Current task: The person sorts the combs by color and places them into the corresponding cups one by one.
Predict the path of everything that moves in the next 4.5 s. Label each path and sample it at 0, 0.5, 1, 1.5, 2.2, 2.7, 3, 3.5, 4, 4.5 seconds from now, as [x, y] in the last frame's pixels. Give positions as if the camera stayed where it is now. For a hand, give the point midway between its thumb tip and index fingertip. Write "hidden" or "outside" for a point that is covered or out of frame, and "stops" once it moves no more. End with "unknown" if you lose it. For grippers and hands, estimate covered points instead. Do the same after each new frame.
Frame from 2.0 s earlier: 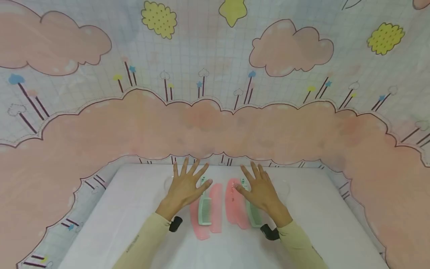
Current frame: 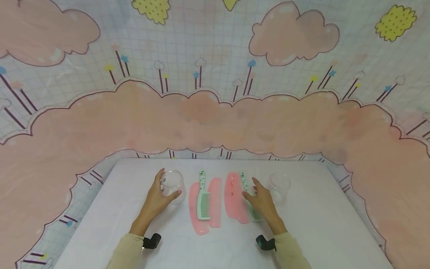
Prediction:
mint green comb with patterned handle: [249, 200] [249, 200] [248, 197] [248, 198] [248, 195] [249, 189] [247, 184] [241, 179] [231, 172] [213, 166]
right hand: [244, 185] [245, 186] [243, 185] [242, 186] [242, 184] [243, 176] [241, 173] [237, 169] [227, 163] [212, 159]

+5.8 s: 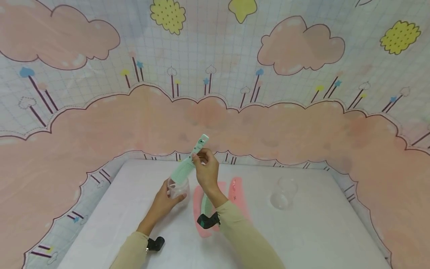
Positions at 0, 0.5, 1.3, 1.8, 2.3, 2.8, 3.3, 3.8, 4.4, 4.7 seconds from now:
mint green comb with patterned handle: [190, 160] [184, 166] [182, 175] stops
right hand: [189, 152] [181, 159] [178, 170] [180, 171] [187, 167] [198, 172] [208, 179] [207, 181] stops

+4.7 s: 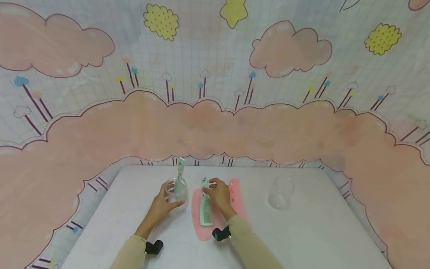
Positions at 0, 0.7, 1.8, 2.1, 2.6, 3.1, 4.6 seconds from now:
mint green comb with patterned handle: [206, 202] [206, 200] [209, 200] [212, 198] [214, 195] [219, 189] [202, 180]
right hand: [202, 185] [203, 189] [201, 188] [203, 186] [208, 183] [212, 177] [202, 170]

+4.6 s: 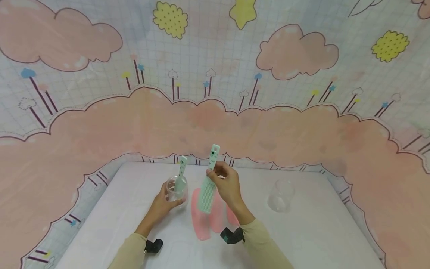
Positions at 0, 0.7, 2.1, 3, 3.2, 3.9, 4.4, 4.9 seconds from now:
mint green comb with patterned handle: [210, 179] [199, 172] [188, 165] [181, 173] [180, 175] stops
right hand: [204, 169] [195, 164] [186, 159] [179, 168] [178, 169] [176, 174] [179, 173] [189, 172]

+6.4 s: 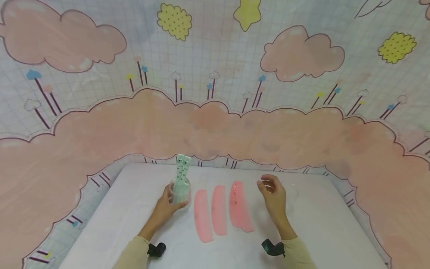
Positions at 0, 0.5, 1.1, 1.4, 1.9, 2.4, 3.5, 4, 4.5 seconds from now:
clear plastic cup: [288, 197] [288, 197] [286, 195] [285, 195] [281, 199] [277, 200] stops
left hand: [175, 192] [175, 191] [176, 191] [175, 191] [175, 191] [174, 191] [170, 199] [186, 209] [190, 212]
right hand: [255, 180] [287, 179] [285, 187] [281, 188] [275, 192] [270, 194] stops

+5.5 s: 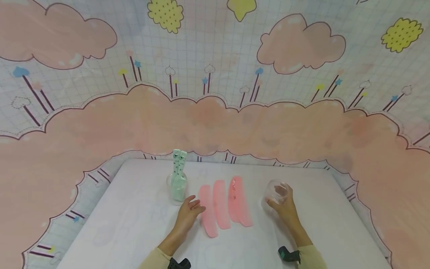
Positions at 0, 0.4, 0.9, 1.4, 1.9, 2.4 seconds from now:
clear plastic cup: [275, 194] [276, 196] [276, 195] [275, 185] [277, 187] [278, 190]
pink comb: [208, 211] [210, 214] [208, 211] [213, 200] [224, 197] [233, 189]
left hand: [195, 201] [204, 207] [200, 206] [206, 195] [216, 191] [226, 181]
right hand: [269, 191] [270, 192] [270, 192] [270, 181] [272, 184] [272, 185]

